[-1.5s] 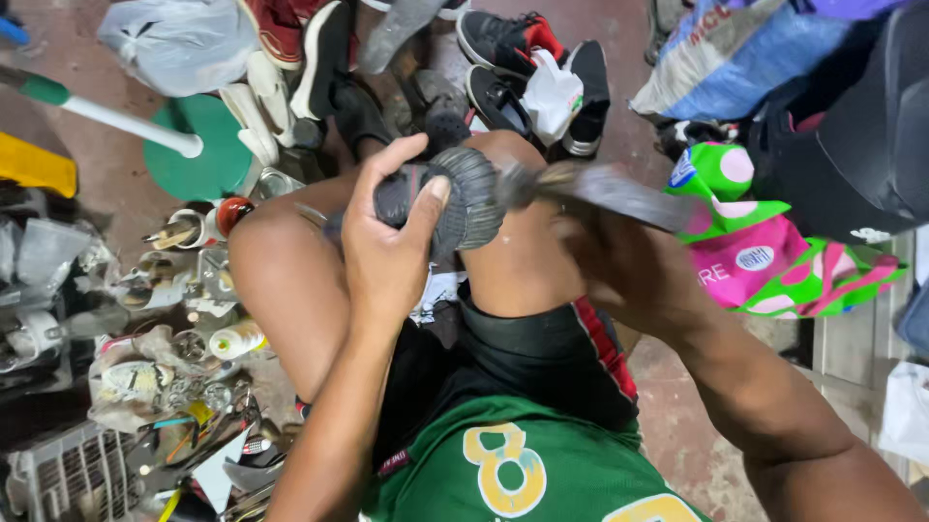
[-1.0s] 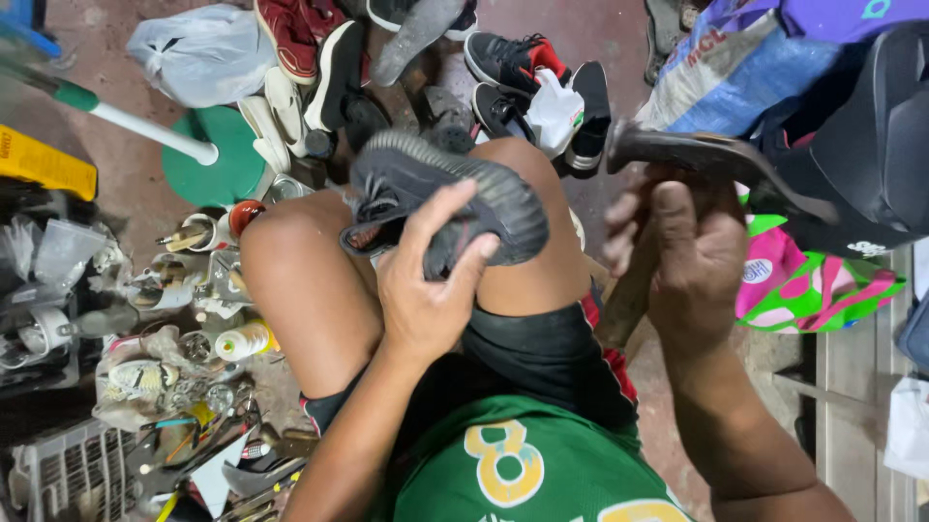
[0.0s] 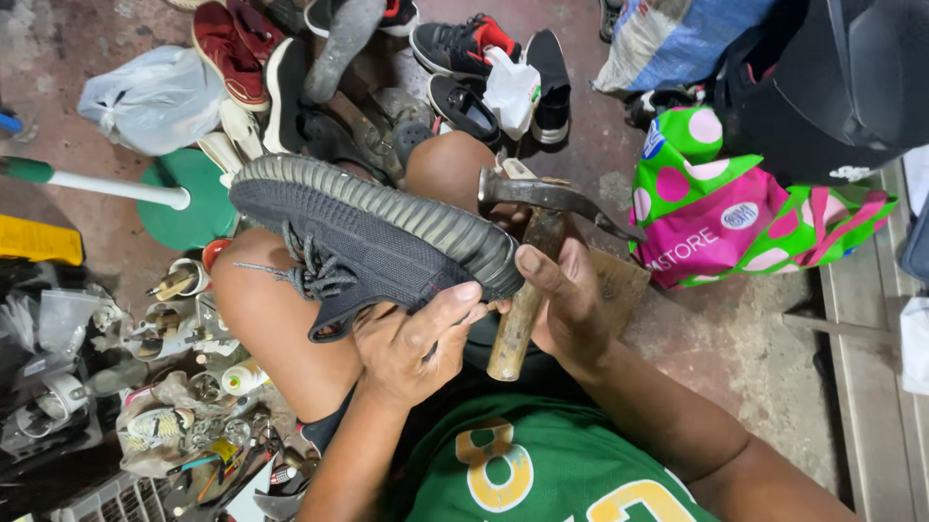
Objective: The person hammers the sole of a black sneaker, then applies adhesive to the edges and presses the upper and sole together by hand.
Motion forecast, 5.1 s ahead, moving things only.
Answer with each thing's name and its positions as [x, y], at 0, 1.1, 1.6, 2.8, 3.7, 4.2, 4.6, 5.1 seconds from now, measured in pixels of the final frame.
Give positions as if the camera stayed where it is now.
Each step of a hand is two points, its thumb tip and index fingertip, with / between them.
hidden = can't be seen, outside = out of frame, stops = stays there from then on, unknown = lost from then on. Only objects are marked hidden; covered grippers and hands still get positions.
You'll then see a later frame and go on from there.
black knit sneaker with ribbed sole: [377, 244] [374, 280] [368, 307] [383, 371] [392, 359] [392, 353] [392, 347] [391, 334]
wooden-handled cobbler's hammer: [540, 246] [530, 274] [574, 264] [512, 324] [514, 298] [529, 280] [592, 252] [594, 275]
left hand: [475, 302]/[460, 292] [426, 361]/[380, 316] [444, 395]/[405, 338] [360, 266]/[375, 285] [390, 342]/[388, 310] [397, 341]/[402, 317] [395, 334]/[396, 321] [386, 329]/[400, 272]
right hand: [526, 253]/[501, 217] [507, 273]/[488, 259] [561, 276]/[575, 258] [487, 326]/[492, 318] [505, 282]/[490, 284] [523, 265]/[509, 277] [581, 222]/[574, 245] [589, 300]/[595, 292]

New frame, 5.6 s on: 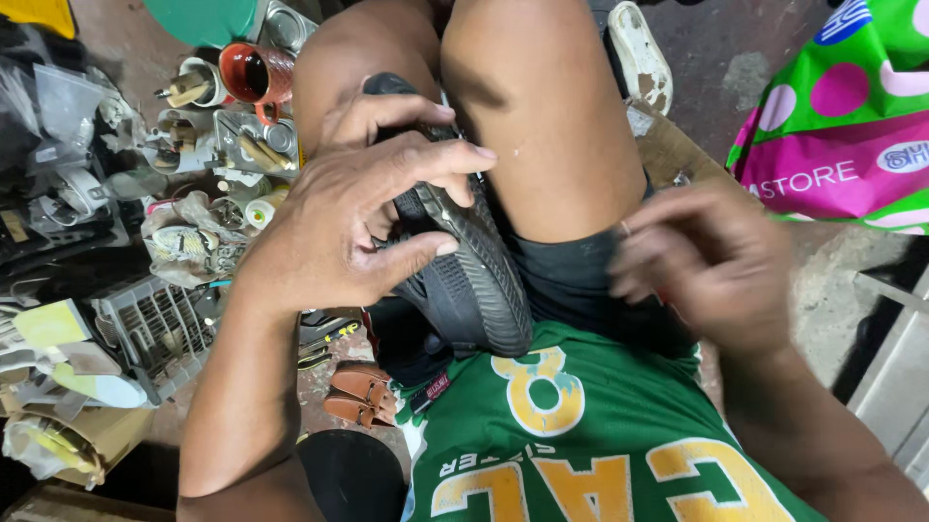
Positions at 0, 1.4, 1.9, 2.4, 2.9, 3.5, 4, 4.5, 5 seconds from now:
black knit sneaker with ribbed sole: [457, 239] [460, 283] [457, 280] [438, 290] [471, 277] [492, 271] [505, 293] [496, 295] [487, 274]
left hand: [445, 243]/[485, 161] [466, 279]/[500, 173] [461, 271]/[437, 82] [483, 325]/[413, 127] [450, 203]/[426, 145] [469, 154]/[457, 129] [469, 264]/[461, 205] [490, 287]/[467, 215] [509, 257]/[479, 215]
right hand: [638, 231]/[633, 219] [500, 232]/[509, 261] [496, 218]/[528, 252] [496, 307]/[487, 190] [529, 226]/[520, 148] [558, 169]/[552, 133] [601, 187]/[579, 139] [549, 248]/[553, 213] [554, 222]/[547, 202]

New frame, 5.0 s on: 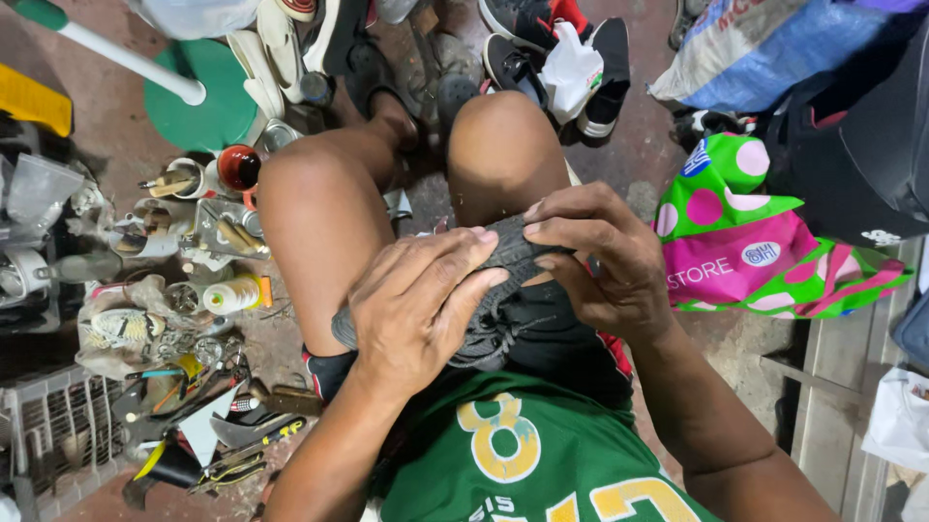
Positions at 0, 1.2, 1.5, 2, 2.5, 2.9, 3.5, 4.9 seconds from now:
black knit sneaker with ribbed sole: [486, 290] [431, 282] [434, 268] [423, 265] [423, 261] [425, 258] [438, 280] [427, 290]
left hand: [502, 279]/[485, 240] [413, 345]/[388, 319] [423, 312]/[406, 305] [471, 302]/[471, 284] [480, 319]/[480, 297] [458, 297]/[464, 272] [462, 316]/[468, 279] [367, 299]/[383, 233]
right hand: [534, 254]/[532, 231] [537, 271]/[559, 244] [536, 298]/[561, 274] [515, 302]/[547, 308] [495, 301]/[552, 306] [489, 262]/[533, 285] [463, 217]/[475, 232] [411, 316]/[416, 176]

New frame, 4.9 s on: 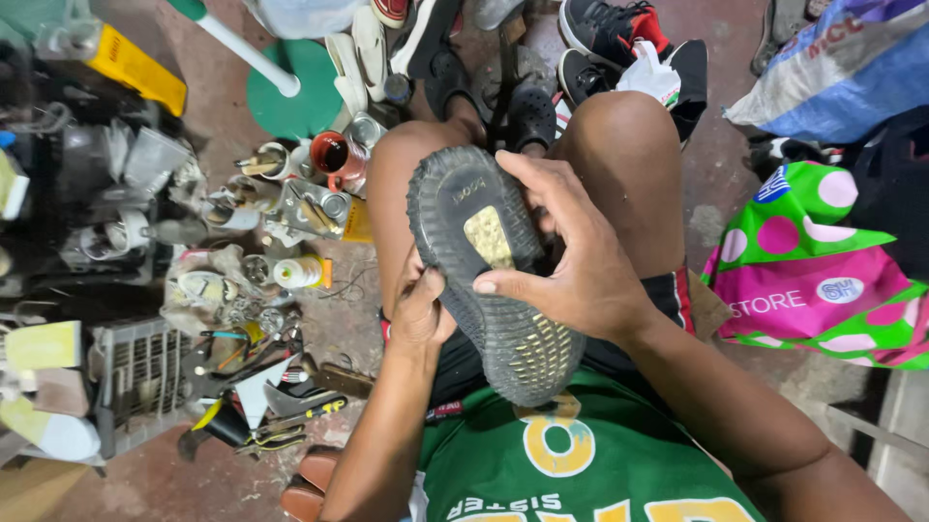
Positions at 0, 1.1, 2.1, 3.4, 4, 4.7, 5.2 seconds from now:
black knit sneaker with ribbed sole: [493, 273] [491, 289] [506, 253] [541, 193] [531, 190] [470, 130] [584, 206]
left hand: [434, 276]/[452, 219] [423, 257]/[452, 202] [493, 214]/[487, 186] [557, 224]/[490, 143] [533, 211]/[483, 125] [454, 167]/[430, 122] [580, 299]/[607, 218]
right hand: [479, 292]/[503, 157] [539, 254]/[515, 185] [528, 208]/[521, 164] [562, 213]/[586, 147] [566, 210]/[580, 154] [622, 239]/[576, 257] [655, 196]/[578, 188]

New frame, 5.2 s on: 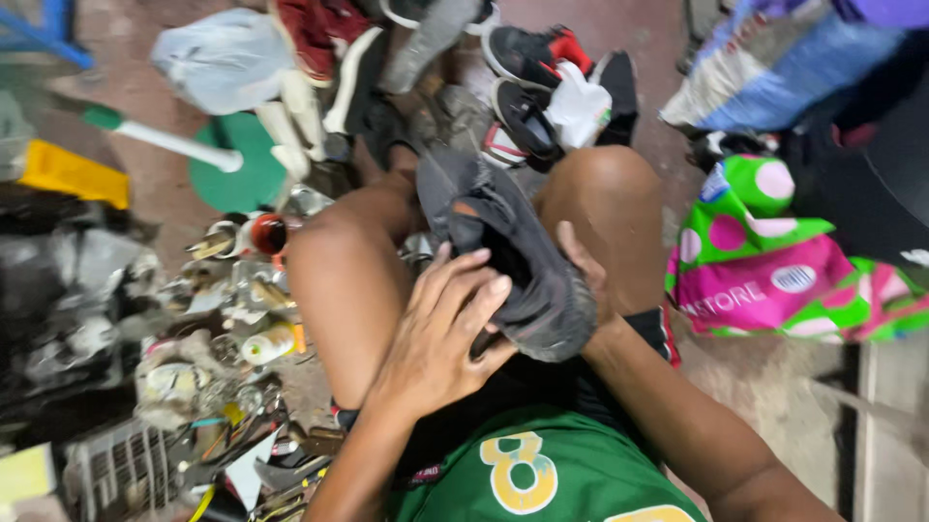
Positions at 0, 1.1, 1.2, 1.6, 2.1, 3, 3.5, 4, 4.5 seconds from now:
black knit sneaker with ribbed sole: [505, 254] [521, 248] [526, 245] [524, 230] [512, 217] [247, 130] [267, 21] [373, 97] [339, 76]
left hand: [512, 345]/[508, 277] [430, 271]/[388, 219] [422, 252]/[401, 201] [391, 175]/[413, 171] [406, 249]/[389, 231] [318, 194]/[309, 174] [262, 55]/[249, 60] [368, 118]/[366, 131] [333, 95]/[335, 112]
right hand: [575, 230]/[507, 229] [581, 238]/[531, 229] [589, 238]/[541, 228] [594, 230]/[541, 212] [585, 241]/[513, 223] [542, 260]/[497, 230] [561, 234]/[591, 173] [556, 213]/[570, 160] [552, 212]/[567, 162]

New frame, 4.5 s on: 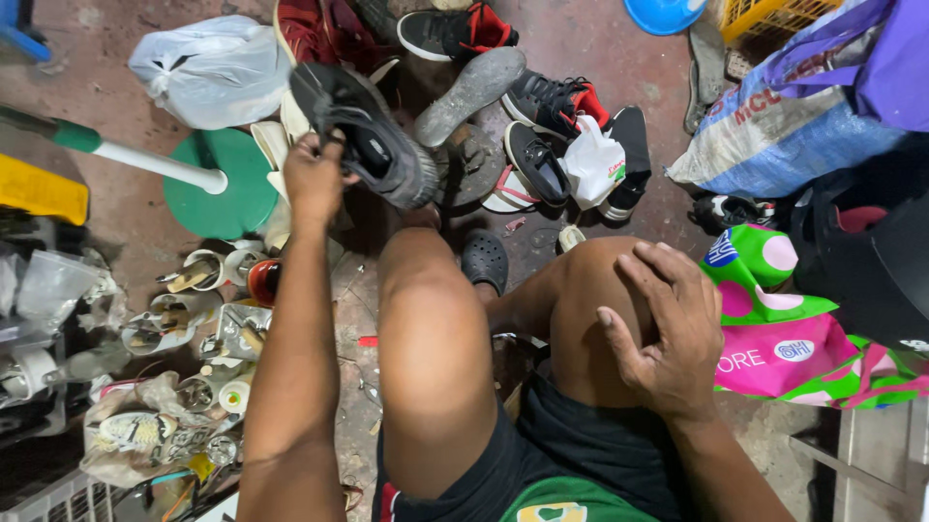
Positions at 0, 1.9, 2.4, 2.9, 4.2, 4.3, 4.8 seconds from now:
black knit sneaker with ribbed sole: [363, 135] [331, 493] stops
black sneaker with exposed yellow midsole: hidden hidden hidden hidden outside outside [546, 313]
right hand: [601, 310]/[624, 262] [673, 300]/[704, 267] [654, 359]/[691, 323] [713, 306]/[709, 270] [398, 511]/[343, 496] outside/[305, 506] [640, 340]/[586, 248]

